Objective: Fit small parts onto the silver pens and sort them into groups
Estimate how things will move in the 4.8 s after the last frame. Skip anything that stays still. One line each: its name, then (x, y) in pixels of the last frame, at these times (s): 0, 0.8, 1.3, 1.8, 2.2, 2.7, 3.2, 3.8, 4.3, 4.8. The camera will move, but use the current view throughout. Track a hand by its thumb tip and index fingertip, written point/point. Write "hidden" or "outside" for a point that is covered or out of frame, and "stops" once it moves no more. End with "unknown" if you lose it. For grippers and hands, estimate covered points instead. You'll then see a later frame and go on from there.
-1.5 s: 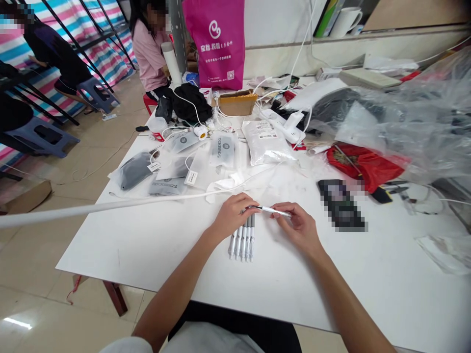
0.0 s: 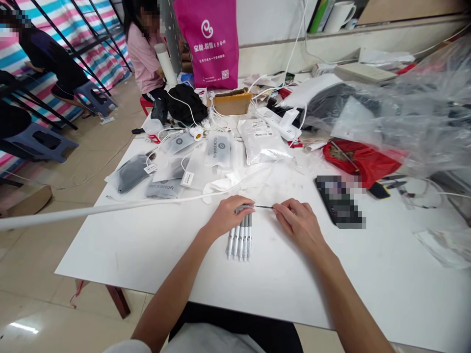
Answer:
silver pen with grey grip: (263, 207) (262, 209) (263, 206) (263, 207) (262, 208) (261, 210) (256, 199) (252, 196) stops
left hand: (254, 210)/(255, 206) (262, 215)/(258, 204) (256, 208)/(254, 200) (258, 210)/(257, 201) (260, 211)/(259, 203) (264, 214)/(261, 208) (250, 202)/(251, 200) (245, 198)/(246, 196) (250, 201)/(244, 195) (249, 199)/(249, 192)
right hand: (278, 212)/(273, 209) (273, 214)/(266, 211) (278, 212)/(273, 208) (276, 212)/(271, 209) (274, 213)/(269, 210) (270, 215)/(266, 212) (270, 203)/(264, 201) (267, 201)/(262, 197) (264, 203)/(258, 201) (262, 205)/(256, 204)

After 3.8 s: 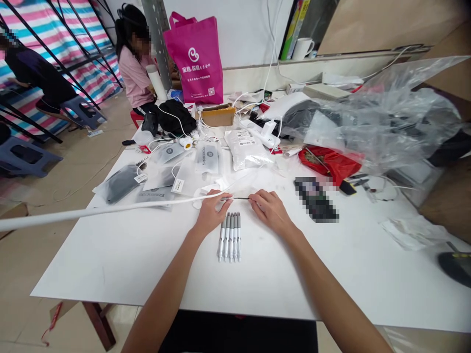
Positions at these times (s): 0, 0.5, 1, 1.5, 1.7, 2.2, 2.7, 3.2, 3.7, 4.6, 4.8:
silver pen with grey grip: (239, 198) (238, 200) (239, 200) (239, 197) (239, 198) (240, 198) (239, 203) (237, 201) (241, 207) (243, 205) (246, 208)
left hand: (232, 200)/(234, 199) (237, 202)/(232, 198) (236, 200)/(236, 195) (231, 196)/(228, 192) (231, 196)/(229, 192) (235, 197)/(231, 195) (243, 205)/(239, 202) (238, 201)/(231, 193) (247, 208)/(243, 206) (241, 208)/(246, 202) (241, 210)/(248, 206)
right hand: (253, 202)/(248, 200) (250, 204)/(245, 203) (248, 206)/(243, 206) (250, 204)/(247, 204) (251, 204)/(247, 204) (251, 204)/(247, 203) (247, 206)/(243, 206) (247, 206)/(244, 205) (246, 209)/(244, 209) stops

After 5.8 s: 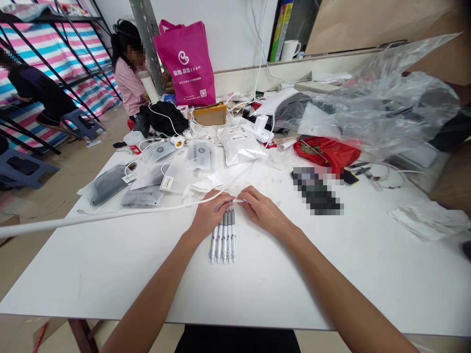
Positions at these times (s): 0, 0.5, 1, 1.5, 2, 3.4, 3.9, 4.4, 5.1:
silver pen with grey grip: (238, 201) (235, 195) (238, 192) (243, 189) (263, 194) (259, 196) (235, 196) (241, 220) (236, 234)
left hand: (230, 201)/(236, 199) (228, 197)/(229, 191) (225, 194)/(226, 191) (230, 196)/(229, 194) (231, 196)/(232, 196) (246, 214)/(244, 203) (217, 185)/(218, 187) (224, 191)/(227, 190) (215, 245)/(217, 216)
right hand: (242, 203)/(236, 200) (243, 200)/(237, 198) (246, 197)/(239, 194) (254, 184)/(256, 181) (283, 168)/(275, 180) (299, 171)/(275, 195) (245, 193)/(238, 196) (236, 213)/(230, 203) (230, 218)/(230, 214)

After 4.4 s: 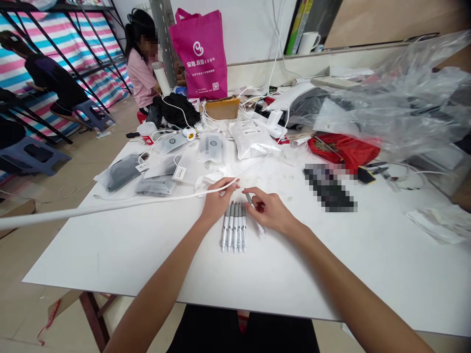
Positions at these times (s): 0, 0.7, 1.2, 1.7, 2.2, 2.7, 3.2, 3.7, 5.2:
silver pen with grey grip: (254, 211) (247, 225) (254, 229) (262, 225) (265, 229) (263, 228) (262, 229) (260, 222) (260, 222)
silver pen with grey grip: (224, 228) (227, 227) (232, 227) (240, 221) (245, 235) (242, 231) (240, 227) (238, 223) (238, 223)
row of silver pens: (237, 227) (237, 227) (244, 228) (252, 223) (256, 227) (254, 225) stops
left hand: (237, 182)/(240, 182) (227, 234)/(229, 207) (239, 254)/(239, 218) (247, 225)/(244, 204) (268, 268)/(264, 204) (268, 257)/(266, 205) (267, 256)/(264, 205) (240, 207)/(240, 191) (231, 199)/(228, 203)
right hand: (247, 205)/(242, 195) (241, 210)/(241, 206) (245, 209)/(240, 205) (256, 200)/(250, 194) (255, 204)/(251, 193) (257, 206)/(250, 195) (256, 204)/(250, 194) (265, 183)/(267, 185) (262, 188)/(272, 196)

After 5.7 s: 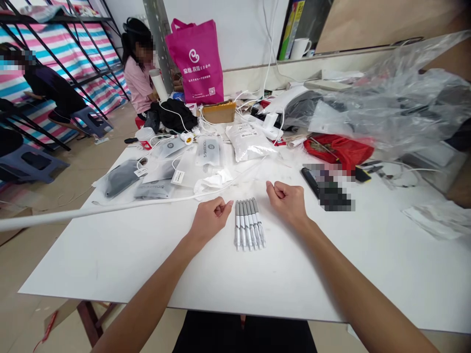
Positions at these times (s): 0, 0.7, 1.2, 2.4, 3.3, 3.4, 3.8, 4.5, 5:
silver pen with grey grip: (238, 225) (238, 225) (236, 226) (235, 206) (231, 200) (232, 199) (229, 201) (230, 200) (231, 190)
left hand: (232, 203)/(219, 216) (240, 215)/(227, 224) (235, 216)/(227, 222) (235, 207)/(232, 206) (229, 198)/(228, 204) (232, 201)/(230, 197) (232, 201)/(230, 200) (230, 200)/(231, 198) (220, 194)/(221, 192)
right hand: (269, 184)/(286, 199) (255, 197)/(274, 206) (248, 205)/(268, 211) (241, 213)/(243, 212) (246, 203)/(242, 200) (247, 202)/(242, 198) (248, 201)/(241, 197) (248, 200)/(243, 197) (258, 191)/(253, 191)

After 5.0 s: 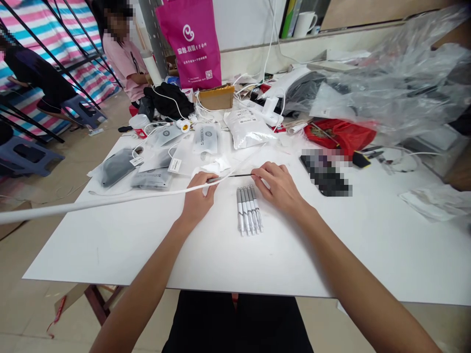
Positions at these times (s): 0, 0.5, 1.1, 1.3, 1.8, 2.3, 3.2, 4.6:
silver pen with grey grip: (228, 176) (228, 175) (228, 176) (228, 176) (229, 180) (229, 190) (224, 185) (246, 179)
left hand: (218, 181)/(219, 179) (215, 180)/(216, 178) (215, 181)/(220, 175) (216, 182)/(221, 177) (219, 184)/(224, 179) (232, 192)/(235, 190) (223, 187)/(225, 189) (227, 194)/(236, 185)
right hand: (257, 177)/(252, 178) (259, 176)/(254, 175) (258, 177)/(253, 176) (257, 177)/(253, 176) (254, 180)/(250, 180) (241, 191)/(237, 189) (254, 180)/(248, 177) (246, 181)/(253, 169)

